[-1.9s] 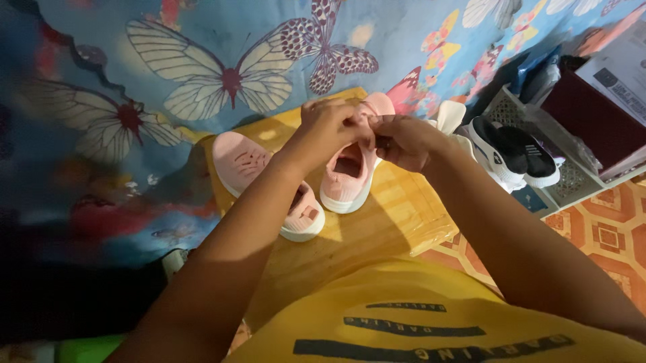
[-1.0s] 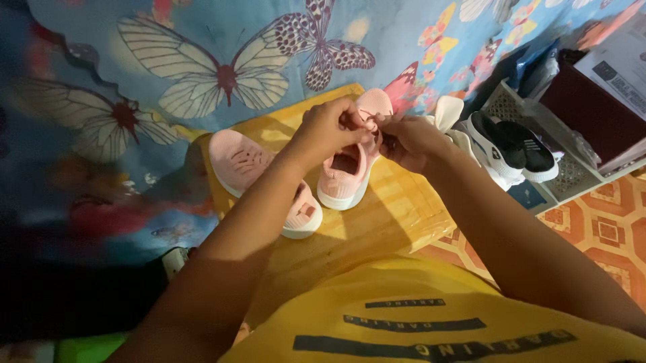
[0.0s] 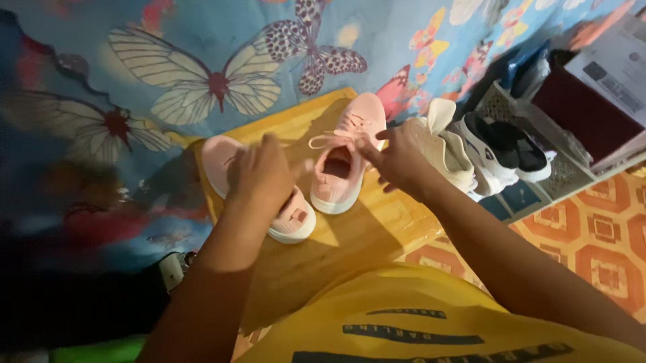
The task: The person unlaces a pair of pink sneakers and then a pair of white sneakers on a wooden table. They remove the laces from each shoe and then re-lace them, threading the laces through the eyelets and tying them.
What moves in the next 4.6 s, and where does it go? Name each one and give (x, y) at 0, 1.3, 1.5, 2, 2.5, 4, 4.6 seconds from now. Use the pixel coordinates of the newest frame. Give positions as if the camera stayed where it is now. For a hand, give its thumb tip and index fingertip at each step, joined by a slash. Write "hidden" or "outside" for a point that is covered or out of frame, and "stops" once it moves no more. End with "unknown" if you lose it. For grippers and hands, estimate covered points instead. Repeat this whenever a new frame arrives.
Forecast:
pink sneaker: (346, 154) (347, 139) (358, 140) (388, 76) (411, 102) (427, 137) (427, 137)
pink sneaker: (257, 189) (295, 142) (305, 139) (344, 80) (368, 114) (407, 153) (407, 153)
white sneaker: (429, 153) (429, 153) (431, 144) (445, 134) (494, 63) (323, 156) (305, 175)
white sneaker with raised tongue: (451, 146) (451, 146) (463, 129) (490, 121) (557, 35) (346, 137) (346, 137)
left hand: (306, 166)/(273, 152) (367, 193)/(353, 185) (364, 190)/(346, 185) (391, 124)/(366, 127) (423, 133)/(405, 134) (327, 152)/(307, 127) (307, 161)/(302, 142)
right hand: (362, 149)/(381, 141) (428, 202)/(418, 166) (424, 205)/(424, 183) (465, 152)/(477, 135) (503, 95)/(523, 79) (349, 190)/(347, 172) (348, 159)/(343, 151)

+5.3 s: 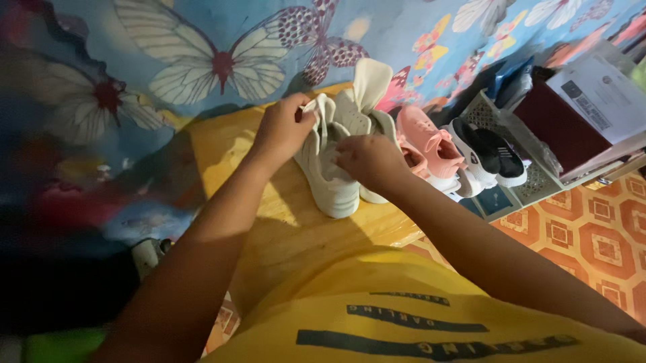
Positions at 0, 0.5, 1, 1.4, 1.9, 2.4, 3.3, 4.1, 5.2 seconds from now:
white sneaker: (328, 163) (329, 167) (326, 162) (333, 168) (333, 168) (333, 168) (331, 168) (325, 190) (323, 195)
white shoelace: hidden (339, 150) (419, 91) (415, 117) (345, 115) (345, 128) (382, 132) (369, 121) (349, 123)
left hand: (314, 114)/(312, 105) (320, 154)/(318, 101) (371, 163)/(367, 123) (318, 110)/(320, 111) (321, 79)/(337, 69) (307, 49)/(365, 82) (326, 139)/(336, 122) (323, 142)/(319, 141) (328, 161)/(327, 159)
right hand: (333, 163)/(339, 153) (349, 158)/(344, 156) (449, 64)/(427, 59) (509, 112)/(501, 103) (441, 117)/(454, 83) (357, 141)/(345, 129) (420, 114)/(428, 106) (380, 118)/(378, 108) (350, 150)/(352, 142)

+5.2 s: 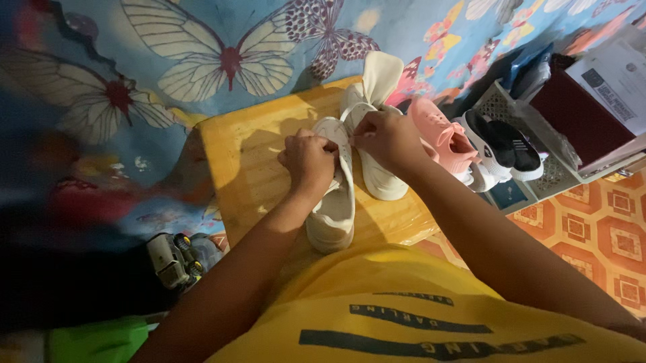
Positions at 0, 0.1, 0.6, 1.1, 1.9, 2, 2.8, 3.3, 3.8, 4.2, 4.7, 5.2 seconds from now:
white shoelace: (358, 113) (357, 114) (355, 111) (354, 112) (358, 112) (359, 110) (358, 114) (356, 113) (345, 116) (341, 122) (354, 128) (372, 141)
left hand: (337, 152)/(336, 150) (336, 151)/(337, 149) (336, 150)/(334, 146) (340, 149)/(338, 146) (334, 144)/(330, 140) (335, 144)/(333, 139) (336, 142)/(340, 138) (346, 144)/(341, 137) (334, 129)/(328, 130) (333, 133)/(329, 133) (339, 150)/(333, 139) (336, 144)/(325, 130)
right hand: (359, 141)/(362, 133) (357, 145)/(358, 131) (358, 140)/(358, 140) (358, 139)/(358, 143) (362, 135)/(360, 135) (363, 136)/(360, 138) (359, 140)/(363, 141) (360, 136)/(357, 134) (343, 137)/(341, 132) (343, 137)/(342, 131) (352, 86)/(350, 87) (345, 84)/(345, 85)

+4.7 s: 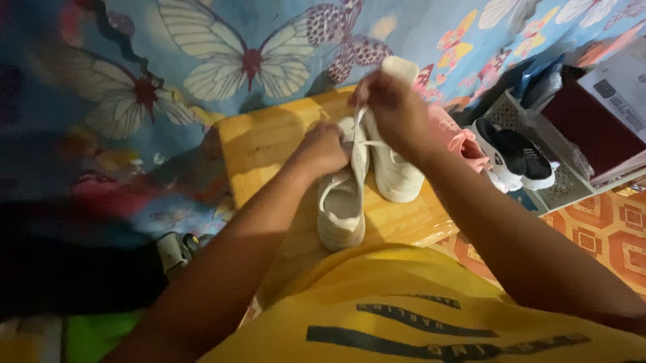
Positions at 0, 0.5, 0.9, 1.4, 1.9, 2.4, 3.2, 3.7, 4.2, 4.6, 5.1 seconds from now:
white shoelace: (363, 131) (380, 144) (364, 152) (378, 136) (399, 153) (399, 150) (399, 147) (396, 153) (395, 152) (373, 151) (336, 96)
left hand: (346, 154)/(341, 143) (343, 148)/(333, 134) (331, 147)/(337, 143) (331, 147)/(333, 136) (344, 154)/(334, 154) (340, 155)/(336, 157) (335, 157)/(334, 151) (329, 159)/(332, 155) (330, 146)/(326, 149) (320, 118)/(320, 123) (330, 1)/(337, 15)
right hand: (362, 90)/(360, 91) (355, 89)/(354, 90) (344, 150)/(349, 145) (349, 145)/(350, 145) (348, 156)/(354, 153) (350, 153)/(352, 155) (352, 160)/(351, 156) (347, 158)/(350, 156) (342, 154)/(340, 152) (348, 202)/(363, 169) (352, 147)/(368, 118)

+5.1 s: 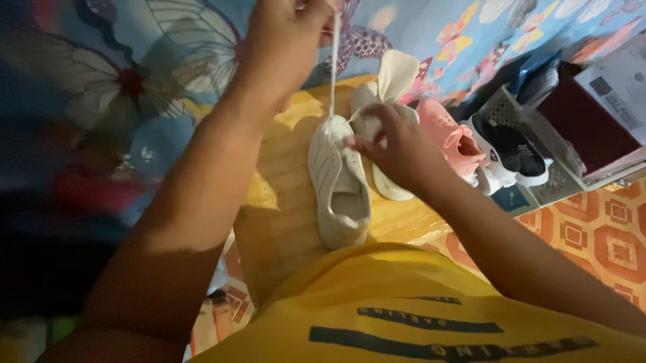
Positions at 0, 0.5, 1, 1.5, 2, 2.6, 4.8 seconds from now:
white shoelace: (334, 91) (335, 92) (337, 101) (338, 94) (336, 114) (326, 132) (373, 46)
left hand: outside/(336, 7) (347, 125)/(346, 111) (327, 89)/(339, 96) (341, 91)/(344, 84) (350, 150)/(335, 131) (287, 31)/(306, 46) outside
right hand: (348, 143)/(365, 113) outside/(350, 3) (354, 111)/(350, 98) (333, 133)/(337, 128) (335, 68)/(343, 72) (380, 118)/(412, 120) outside

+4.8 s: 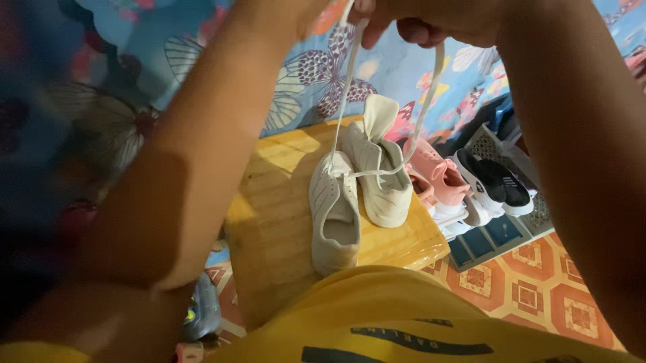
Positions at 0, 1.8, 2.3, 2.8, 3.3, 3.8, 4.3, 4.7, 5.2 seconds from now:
white shoelace: (348, 91) (390, 142) (341, 171) (318, 175) (320, 174) (319, 172) (296, 163) (293, 181) (305, 170)
left hand: outside (306, 26)/(312, 24) (330, 170)/(312, 164) (316, 184)/(316, 192) (312, 184)/(319, 187) (315, 182)/(321, 186) (302, 182)/(308, 182) (241, 185)/(235, 180) (314, 182)/(313, 176)
right hand: (378, 15)/(373, 29) (410, 38)/(396, 44) (342, 141)/(336, 142) (338, 183)/(335, 181) (333, 180)/(332, 178) (330, 184)/(327, 182) (332, 190)/(347, 178) (339, 200)/(355, 206) (335, 195)/(349, 206)

